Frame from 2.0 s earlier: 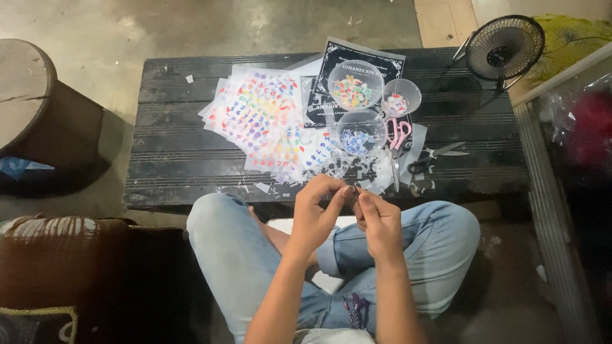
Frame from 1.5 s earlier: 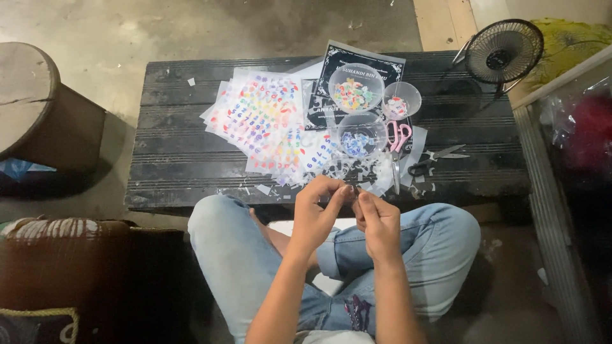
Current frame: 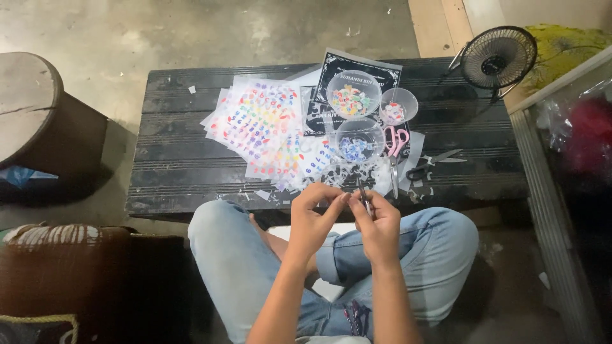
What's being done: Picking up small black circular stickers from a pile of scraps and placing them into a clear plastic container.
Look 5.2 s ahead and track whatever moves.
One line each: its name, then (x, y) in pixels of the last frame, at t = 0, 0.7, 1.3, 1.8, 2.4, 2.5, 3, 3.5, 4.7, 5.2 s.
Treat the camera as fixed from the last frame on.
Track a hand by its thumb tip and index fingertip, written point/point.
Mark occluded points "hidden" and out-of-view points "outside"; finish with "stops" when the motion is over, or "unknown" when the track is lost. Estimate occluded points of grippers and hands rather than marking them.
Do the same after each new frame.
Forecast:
small metal nail clipper: (363, 196) (359, 196) (354, 199) (354, 200) (357, 200) (360, 199) (368, 200) (363, 198) (355, 206) (354, 207)
right hand: (352, 199)/(349, 202) (362, 198)/(346, 193) (354, 205)/(346, 195) (356, 208)/(346, 199) (363, 204)/(347, 198) (365, 206)/(349, 198) (356, 199)/(353, 196) (351, 202)/(346, 206) (364, 210)/(345, 212) (361, 208)/(347, 223)

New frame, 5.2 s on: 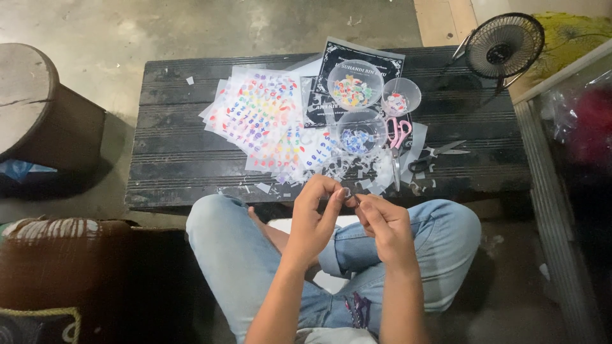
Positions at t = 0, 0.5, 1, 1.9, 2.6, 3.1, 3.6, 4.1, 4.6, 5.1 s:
small metal nail clipper: (357, 200) (362, 196) (364, 192) (357, 190) (350, 200) (349, 206) (349, 205) (348, 201) (360, 197) (383, 164)
tiny sticker cutout: (346, 192) (346, 191) (348, 192) (334, 185) (345, 192) (343, 200) (344, 200) (343, 198) (341, 199) (368, 170)
left hand: (342, 190)/(346, 198) (340, 189)/(344, 197) (346, 188)/(349, 194) (332, 185)/(335, 188) (343, 190)/(344, 192) (342, 200)/(342, 209) (341, 200)/(341, 209) (340, 199)/(342, 208) (337, 197)/(339, 201) (327, 190)/(331, 186)
right hand: (363, 201)/(349, 216) (368, 200)/(351, 201) (352, 194)/(347, 195) (361, 193)/(342, 190) (355, 202)/(339, 213) (357, 206)/(360, 236) (357, 206)/(360, 235) (357, 201)/(357, 229) (347, 204)/(342, 202) (367, 169)/(365, 177)

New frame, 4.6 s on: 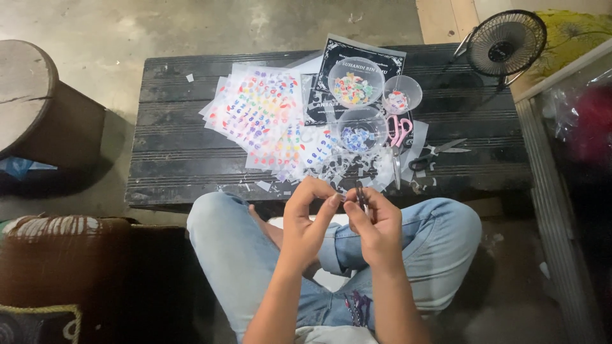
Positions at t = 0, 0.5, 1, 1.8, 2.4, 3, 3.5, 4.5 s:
small metal nail clipper: (361, 196) (384, 162) (420, 102) (393, 108) (318, 174) (288, 185) stops
tiny sticker cutout: (341, 198) (369, 168) hidden hidden hidden hidden hidden hidden
left hand: (338, 195)/(340, 199) (328, 188)/(332, 184) (320, 198)/(323, 197) (322, 199)/(324, 198) (311, 170)/(324, 169) (280, 160)/(289, 163) (282, 156)/(291, 160) (288, 158)/(296, 162)
right hand: (348, 203)/(342, 200) (368, 168)/(366, 175) (410, 101)/(414, 101) (385, 110)/(387, 109) (322, 173)/(310, 166) (378, 114)/(379, 116) (372, 115)/(372, 120) (406, 91)/(405, 93)

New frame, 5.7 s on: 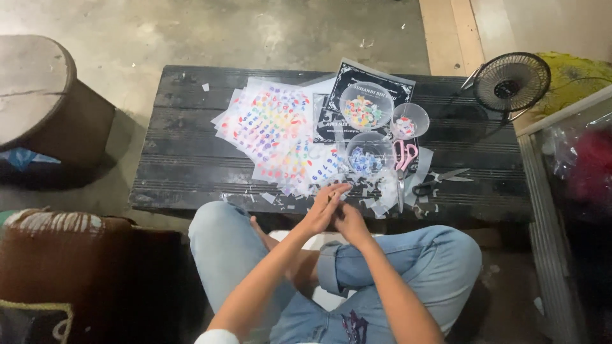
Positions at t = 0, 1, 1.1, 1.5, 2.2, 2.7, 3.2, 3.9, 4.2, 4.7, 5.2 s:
small metal nail clipper: (339, 207) (357, 203) (357, 201) (355, 203) (342, 202) (355, 204) (346, 204) (362, 197) (358, 196) (352, 196) (340, 199)
small translucent sticker scrap: hidden hidden hidden hidden (311, 192) (344, 199) (327, 199) (324, 197) (316, 190) (319, 191) (322, 194)
left hand: (339, 191)/(352, 184) (309, 188)/(300, 178) (302, 192)/(290, 181) (294, 184)/(286, 184) (311, 190)/(305, 191) (340, 205)/(339, 201) (323, 202)/(320, 202) (323, 199)/(322, 201) (315, 192)/(315, 190) stops
right hand: (328, 214)/(328, 209) (348, 198)/(348, 204) (349, 197)/(349, 202) (345, 199)/(346, 202) (334, 198)/(334, 200) (344, 201)/(344, 203) (335, 201)/(336, 203) (352, 194)/(352, 197) (350, 196)/(352, 195) (347, 193)/(345, 188) (341, 200)/(335, 193)

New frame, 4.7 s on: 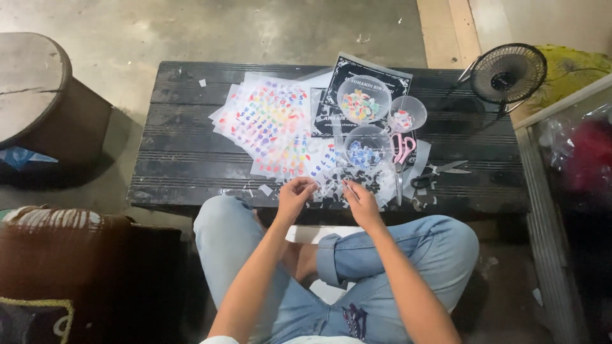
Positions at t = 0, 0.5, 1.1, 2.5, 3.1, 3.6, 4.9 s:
small metal nail clipper: (350, 189) (338, 192) (337, 190) (344, 188) (351, 185) (354, 184) (351, 188)
small translucent sticker scrap: (318, 184) (320, 187) (324, 186) (315, 185) hidden hidden (336, 190)
left hand: (316, 186)/(315, 182) (317, 186)/(316, 182) (322, 190)/(319, 185) (315, 186)/(313, 181) (317, 177)/(316, 165) (325, 173)/(323, 166) (336, 195)/(337, 190)
right hand: (345, 186)/(343, 181) (339, 193)/(333, 186) (339, 191)/(334, 186) (346, 186)/(340, 195) (353, 184)/(351, 201) (357, 180)/(353, 198) (342, 188)/(341, 195)

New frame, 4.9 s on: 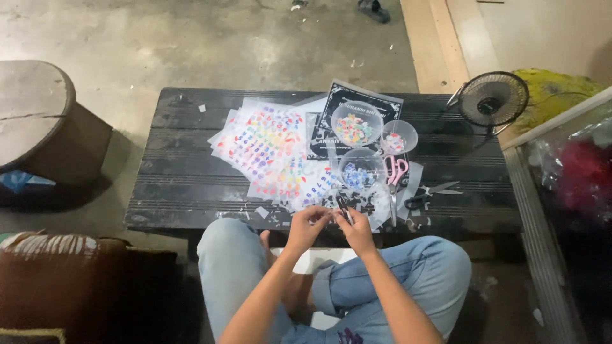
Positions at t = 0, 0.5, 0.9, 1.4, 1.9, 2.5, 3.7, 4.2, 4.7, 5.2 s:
small metal nail clipper: (345, 211) (346, 213) (355, 209) (347, 213) (335, 210) (331, 212) stops
left hand: (330, 217)/(332, 213) (329, 213)/(330, 210) (331, 213)/(334, 210) (330, 215)/(329, 214) (323, 207)/(323, 205) (320, 205)/(319, 202) (324, 207)/(323, 203) stops

